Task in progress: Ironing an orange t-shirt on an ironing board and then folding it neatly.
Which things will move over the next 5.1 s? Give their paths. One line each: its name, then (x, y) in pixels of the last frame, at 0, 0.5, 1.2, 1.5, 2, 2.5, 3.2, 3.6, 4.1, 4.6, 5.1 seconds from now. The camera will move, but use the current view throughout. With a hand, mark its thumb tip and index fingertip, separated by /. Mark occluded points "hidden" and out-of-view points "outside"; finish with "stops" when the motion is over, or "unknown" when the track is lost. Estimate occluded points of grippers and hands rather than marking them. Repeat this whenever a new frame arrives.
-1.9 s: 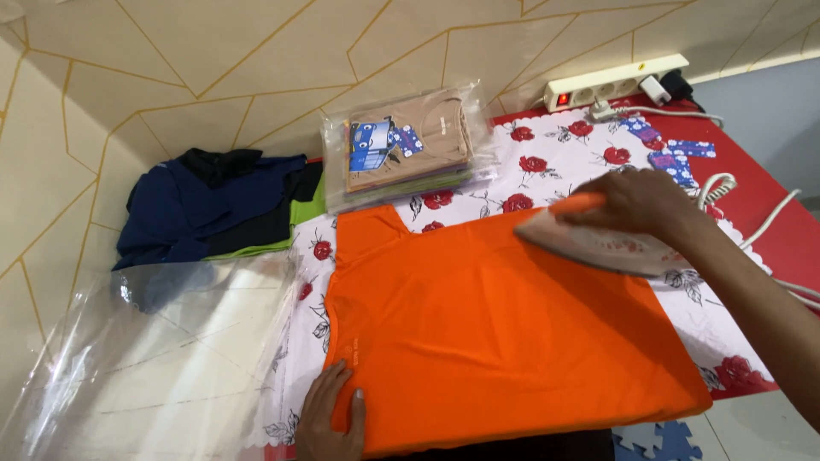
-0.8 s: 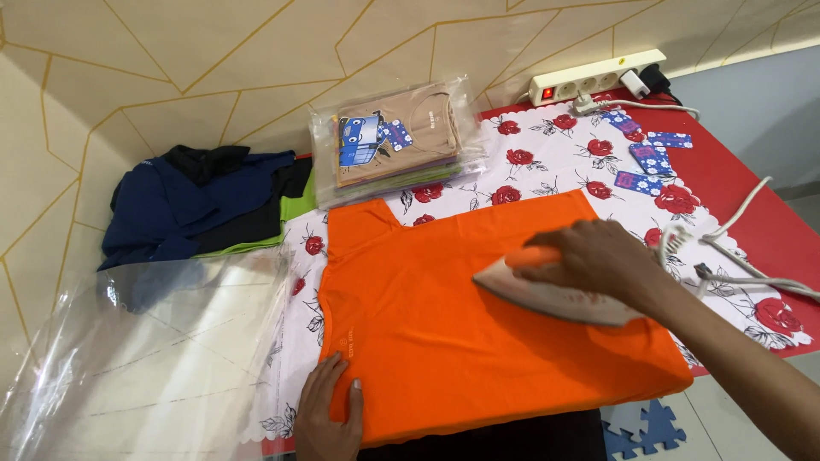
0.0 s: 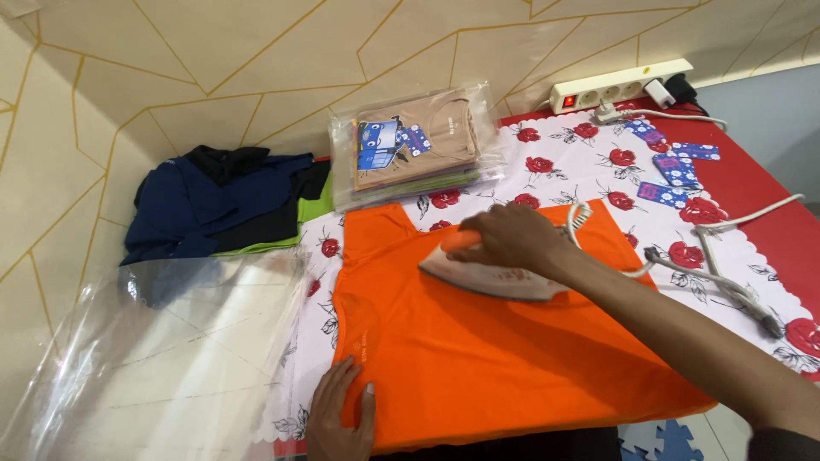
white and orange iron: (491, 269) (434, 294) (460, 398) (507, 351) (568, 247) (591, 280) (625, 334) (618, 290) (618, 211) (634, 98) (651, 114)
left hand: (369, 386)/(358, 366) (348, 397)/(346, 372) (339, 398)/(342, 372) (340, 399)/(341, 373) (341, 398)/(342, 373) (341, 397)/(341, 375) (340, 395)/(341, 374) (341, 394)/(341, 373) (342, 395)/(342, 373) stops
right hand: (453, 255)/(467, 237) (392, 287)/(406, 262) (433, 414)/(432, 369) (472, 353)/(477, 316) (529, 230)/(547, 216) (557, 264)/(563, 242) (600, 334)/(592, 307) (593, 281)/(586, 257) (583, 186)/(615, 180) (660, 59)/(662, 93) (695, 91)/(672, 130)

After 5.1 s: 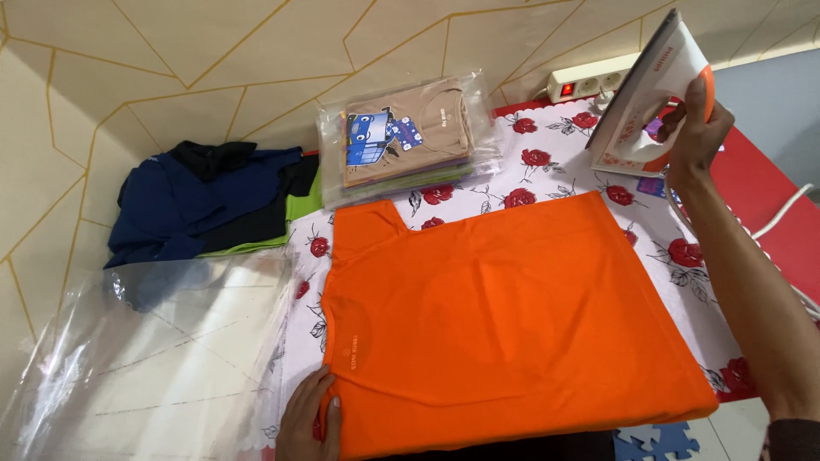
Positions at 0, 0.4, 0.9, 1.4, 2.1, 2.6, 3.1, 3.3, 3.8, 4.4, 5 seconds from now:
white and orange iron: (650, 102) (666, 114) (661, 117) (661, 117) (661, 117) (661, 117) (661, 117) (661, 117) (548, 148) (427, 242) (425, 241)
orange t-shirt: (504, 320) (504, 320) (501, 326) (517, 348) stops
left hand: (335, 401)/(333, 375) (370, 387)/(371, 362) (483, 401)/(457, 335) (495, 453)/(482, 383) (413, 401)/(389, 348) stops
right hand: (695, 79)/(671, 120) (681, 134)/(730, 99) (565, 314)/(556, 252) (616, 393)/(611, 316) (446, 276)/(433, 235) (453, 242)/(443, 204) (737, 114)/outside (720, 122)/(701, 126) (568, 136)/(573, 134) (386, 235)/(398, 219) (385, 234)/(397, 223)

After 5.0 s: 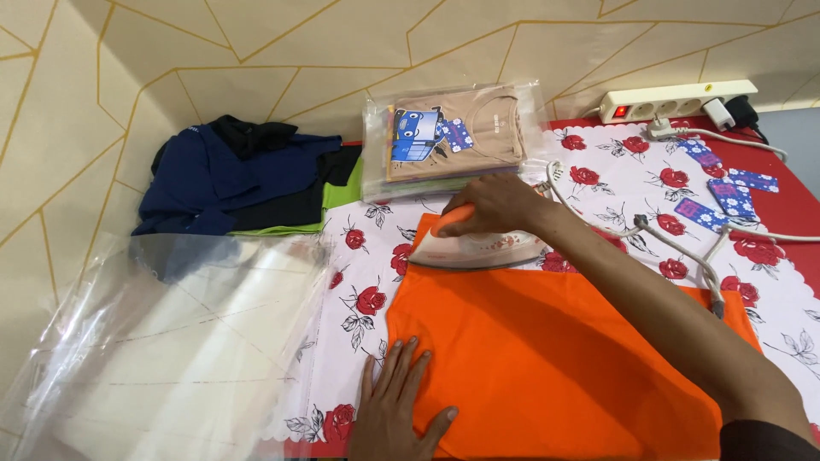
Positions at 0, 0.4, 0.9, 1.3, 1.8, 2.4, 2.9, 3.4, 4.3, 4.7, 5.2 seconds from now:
white and orange iron: (474, 243) (481, 234) (487, 231) (488, 228) (484, 223) (483, 218) (477, 220) (468, 244) (471, 239) (478, 227) (485, 227)
right hand: (439, 231)/(448, 221) (445, 222)/(456, 214) (451, 211)/(464, 205) (454, 212)/(463, 203) (447, 204)/(466, 193) (448, 199)/(469, 195) (449, 202)/(452, 200) (433, 229)/(441, 219) (439, 228)/(443, 218) (441, 208)/(459, 197) (456, 216)/(457, 205)

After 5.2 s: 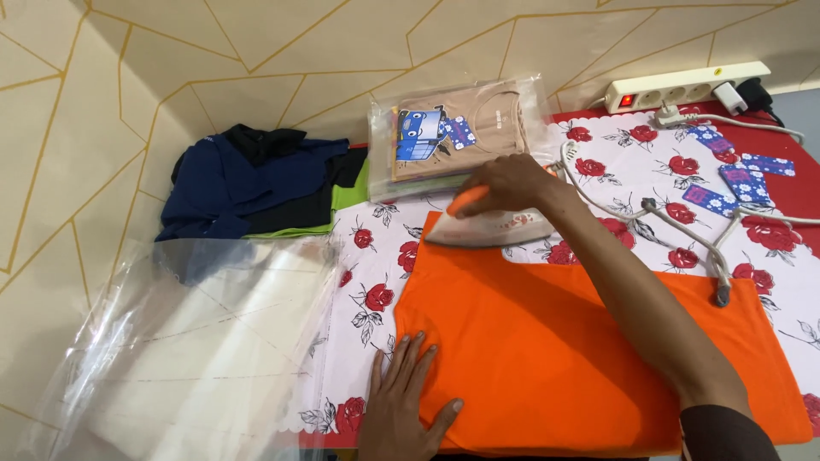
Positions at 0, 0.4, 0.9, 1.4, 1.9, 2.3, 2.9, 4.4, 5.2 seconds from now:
white and orange iron: (491, 223) (511, 209) (498, 220) (485, 229) (485, 229) (487, 231) (575, 181) (648, 119) (649, 118)
left hand: (460, 399)/(435, 343) (459, 399)/(435, 343) (460, 400)/(435, 343) (460, 399)/(436, 343) (460, 399)/(435, 343) (459, 399)/(436, 344) (459, 398)/(435, 342) (457, 393)/(438, 342) (445, 300)/(442, 262)
right hand: (460, 212)/(462, 202) (470, 187)/(489, 177) (461, 206)/(466, 200) (450, 217)/(455, 206) (449, 216)/(457, 206) (453, 219)/(461, 209) (552, 160)/(537, 156) (725, 84)/(680, 121) (685, 296)/(674, 269)

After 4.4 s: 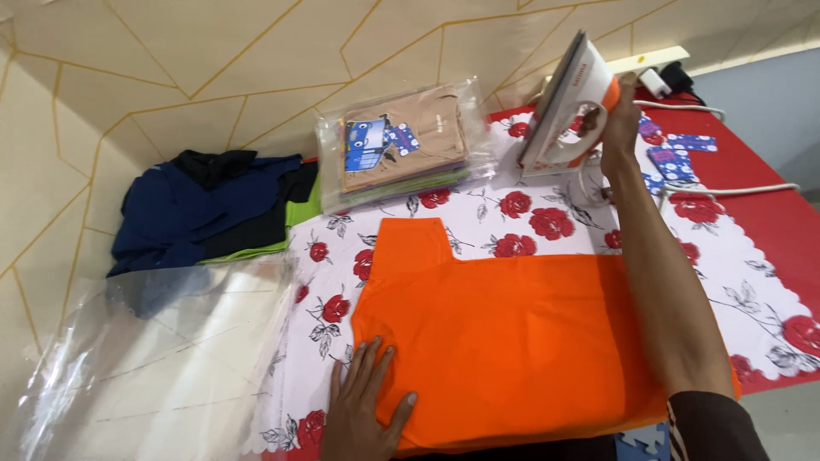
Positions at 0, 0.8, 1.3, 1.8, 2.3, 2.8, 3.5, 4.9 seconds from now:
orange t-shirt: (519, 343) (524, 348) (528, 344) (491, 326) (482, 325) (487, 356) (490, 353) (489, 349)
left hand: (412, 393)/(392, 344) (393, 303)/(389, 266) (406, 233)/(400, 223) (340, 207)/(341, 200) (322, 204)/(328, 197) (305, 285)/(321, 271) (318, 298)/(332, 288) (387, 303)/(380, 271)
right hand: (630, 73)/(596, 110) (618, 273)/(608, 249) (614, 261)/(632, 265) (554, 217)/(556, 217) (561, 204)/(561, 200) (596, 250)/(587, 246) (561, 244)/(551, 235) (567, 264)/(552, 234)

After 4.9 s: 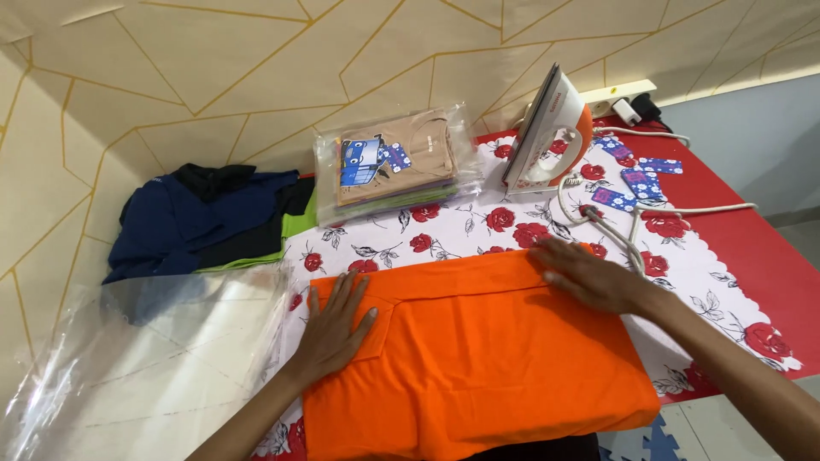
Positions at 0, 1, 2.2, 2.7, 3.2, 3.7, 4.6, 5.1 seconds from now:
white and orange iron: (550, 134) (504, 173) (534, 258) (539, 257) (472, 269) (405, 275) (368, 307) (365, 316)
left hand: (376, 311)/(369, 281) (354, 310)/(340, 284) (359, 317)/(338, 288) unknown
right hand: (544, 274)/(531, 246) (508, 167)/(508, 141) (504, 254)/(503, 233) (511, 250)/(511, 229) (445, 268)/(441, 245) (375, 271)/(374, 250) (340, 303)/(334, 285) (333, 313)/(327, 294)

